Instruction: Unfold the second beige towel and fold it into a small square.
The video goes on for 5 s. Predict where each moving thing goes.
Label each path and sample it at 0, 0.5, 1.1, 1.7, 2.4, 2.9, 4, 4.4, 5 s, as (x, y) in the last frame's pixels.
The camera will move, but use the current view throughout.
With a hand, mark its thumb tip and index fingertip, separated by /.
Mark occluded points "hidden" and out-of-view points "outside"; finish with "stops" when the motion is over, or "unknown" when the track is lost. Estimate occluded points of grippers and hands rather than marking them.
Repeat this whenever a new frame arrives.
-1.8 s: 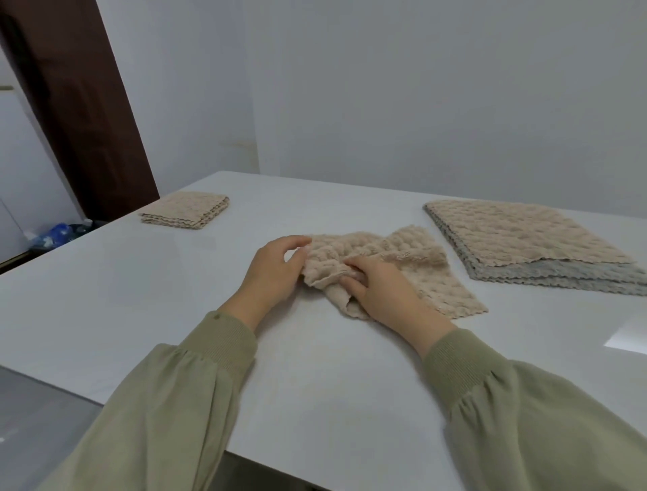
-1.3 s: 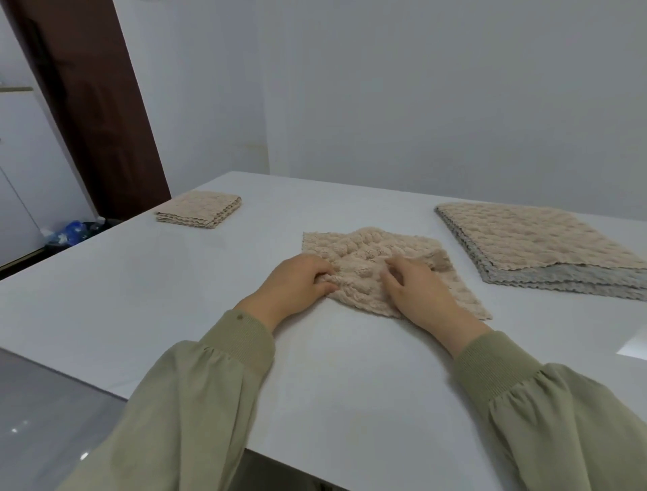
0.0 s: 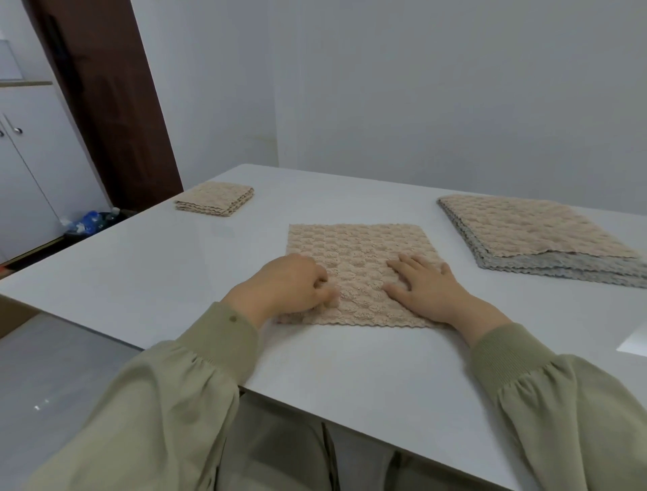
beige textured towel: (362, 269) (363, 269) (362, 285) (364, 281) (364, 281) (360, 259) (361, 260) (360, 251) (364, 254)
left hand: (338, 284)/(322, 286) (330, 260)/(326, 242) (303, 221)/(299, 219) (290, 221)/(300, 220) (327, 281)/(323, 251) (307, 239)/(305, 227) (311, 264)/(311, 253) (302, 245)/(306, 245) (287, 252)/(299, 252)
right hand: (383, 283)/(388, 260) (387, 270)/(394, 262) (407, 231)/(407, 221) (429, 225)/(418, 226) (400, 271)/(415, 250) (411, 245)/(414, 235) (420, 267)/(424, 259) (430, 247)/(427, 245) (439, 256)/(434, 250)

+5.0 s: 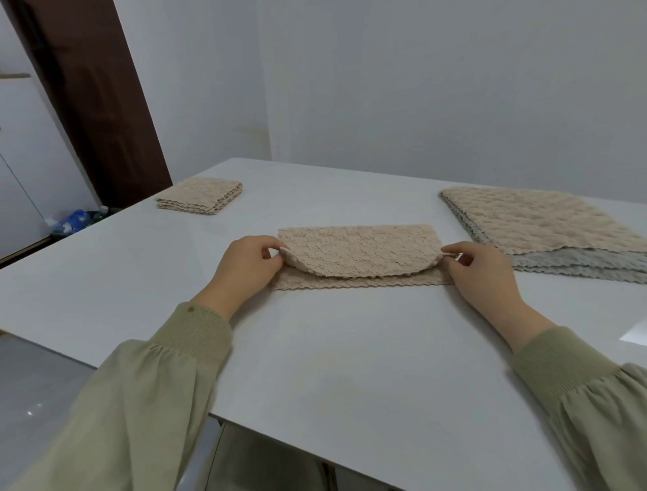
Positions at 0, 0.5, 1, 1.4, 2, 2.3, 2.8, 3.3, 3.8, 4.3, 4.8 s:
left hand: (277, 254)/(290, 254) (283, 261)/(288, 256) (283, 270)/(286, 265) (281, 276)/(287, 274) (327, 275)/(328, 278) (327, 282)/(328, 285) (328, 283)/(331, 285) (329, 234)/(338, 230) (341, 248)/(335, 230) (315, 240)/(309, 224) (334, 253)/(329, 232)
right hand: (445, 255)/(439, 249) (448, 252)/(442, 253) (457, 259)/(446, 256) (457, 267)/(446, 265) (462, 265)/(450, 256) (460, 268)/(448, 262) (459, 265)/(447, 263) (452, 255)/(445, 246) (369, 245)/(370, 231) (409, 237)/(418, 220) (368, 246)/(370, 229)

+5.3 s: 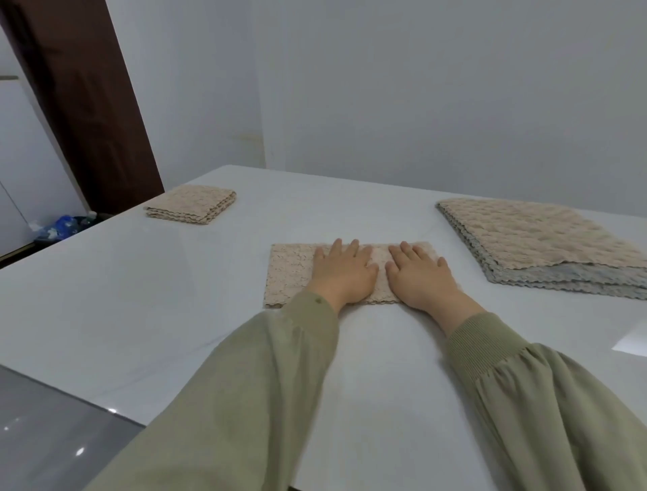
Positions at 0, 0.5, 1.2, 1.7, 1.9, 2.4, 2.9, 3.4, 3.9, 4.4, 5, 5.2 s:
beige textured towel: (364, 272) (351, 273) (356, 269) (368, 303) (368, 303) (364, 287) (366, 294) (367, 295) (363, 294) (359, 304) (361, 313) (359, 317)
left hand: (373, 260)/(368, 240) (294, 263)/(293, 244) (320, 291)/(314, 296) (354, 274)/(356, 265) (351, 286)/(352, 265) (343, 277)/(341, 258) (351, 359)/(348, 343) (341, 342)/(342, 345) (357, 314)/(356, 319) (348, 283)/(341, 260) (308, 234)/(297, 236) (312, 235)/(302, 239)
right hand: (390, 259)/(393, 241) (410, 263)/(415, 250) (410, 292)/(405, 283) (426, 275)/(425, 262) (388, 297)/(401, 269) (383, 275)/(396, 248) (399, 344)/(402, 342) (401, 337)/(406, 348) (389, 333)/(383, 296) (370, 302)/(369, 274) (372, 237)/(379, 244) (366, 240)/(371, 235)

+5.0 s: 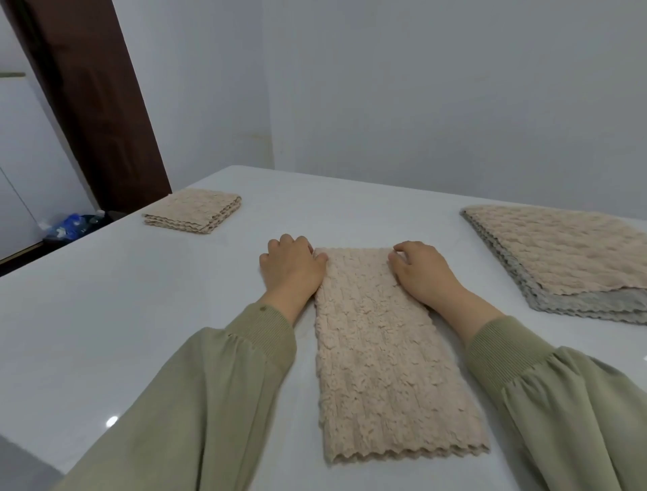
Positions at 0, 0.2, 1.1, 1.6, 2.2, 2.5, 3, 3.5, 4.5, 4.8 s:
beige textured towel: (379, 339) (377, 344) (379, 341) (379, 340) (376, 338) (374, 338) (376, 329) (384, 323) (382, 170) (392, 211)
left hand: (320, 248)/(308, 249) (325, 250)/(313, 253) (336, 245)/(329, 220) (334, 232)/(339, 231) (327, 228)/(333, 224) (326, 228)/(336, 221) (336, 229)/(335, 231) (333, 230)/(330, 230) (315, 15)/outside (324, 9)/(319, 19)
right hand: (393, 252)/(399, 259) (386, 255)/(390, 248) (391, 246)/(396, 233) (390, 238)/(390, 229) (392, 237)/(390, 237) (390, 238)/(393, 233) (395, 228)/(398, 218) (395, 210)/(396, 205) outside outside

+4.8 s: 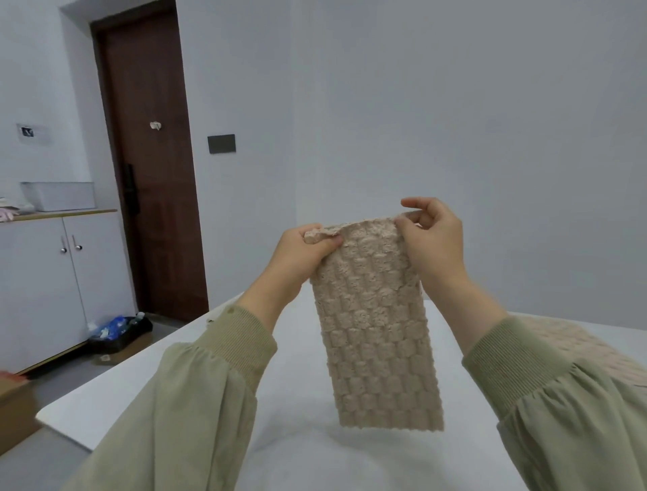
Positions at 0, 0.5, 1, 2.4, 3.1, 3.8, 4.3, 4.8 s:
beige textured towel: (376, 324) (362, 320) (387, 415) (369, 391) (377, 381) (377, 382) (367, 382) (369, 383)
left hand: (341, 240)/(339, 242) (347, 236)/(341, 248) (355, 333)/(352, 335) (325, 363)/(334, 366) (347, 383)/(351, 382) (346, 396)/(349, 394) (328, 362)/(333, 364) (337, 358)/(340, 349)
right hand: (399, 212)/(400, 201) (380, 240)/(378, 248) (388, 324)/(401, 338) (409, 363)/(393, 367) (414, 383)/(404, 381) (416, 377)/(408, 370) (361, 369)/(361, 350) (360, 371)/(364, 351)

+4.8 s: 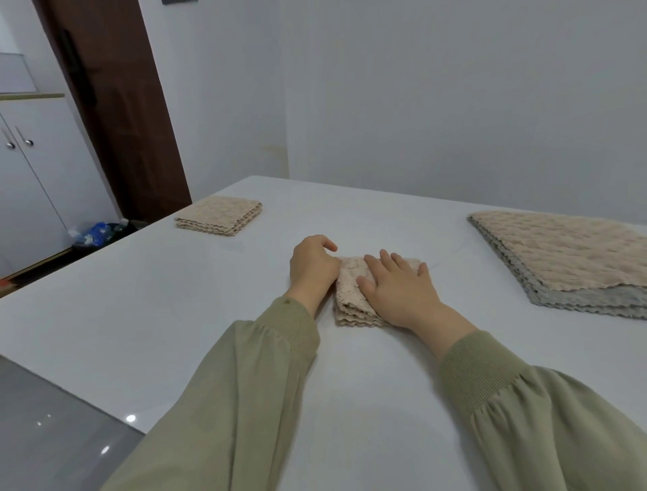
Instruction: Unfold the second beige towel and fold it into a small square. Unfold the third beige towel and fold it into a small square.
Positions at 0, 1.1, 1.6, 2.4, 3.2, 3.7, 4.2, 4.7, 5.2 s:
beige textured towel: (372, 289) (387, 289) (385, 284) (372, 211) (374, 205) stops
beige textured towel: (572, 249) (572, 249) (572, 249) (572, 249) (572, 249) (572, 249) (572, 249) (585, 247) (517, 275)
left hand: (333, 261)/(337, 250) (370, 300)/(366, 277) (344, 301)/(348, 298) (335, 217)/(344, 214) (360, 229)/(357, 218) (388, 274)/(377, 251) (414, 308)/(398, 275) (408, 302)/(396, 278) (363, 278)/(366, 269)
right hand: (361, 275)/(367, 252) (415, 283)/(416, 266) (420, 314)/(417, 303) (387, 226)/(387, 224) (393, 229)/(394, 221) (426, 277)/(426, 260) (523, 290)/(530, 277) (518, 264)/(526, 243) (459, 283)/(466, 299)

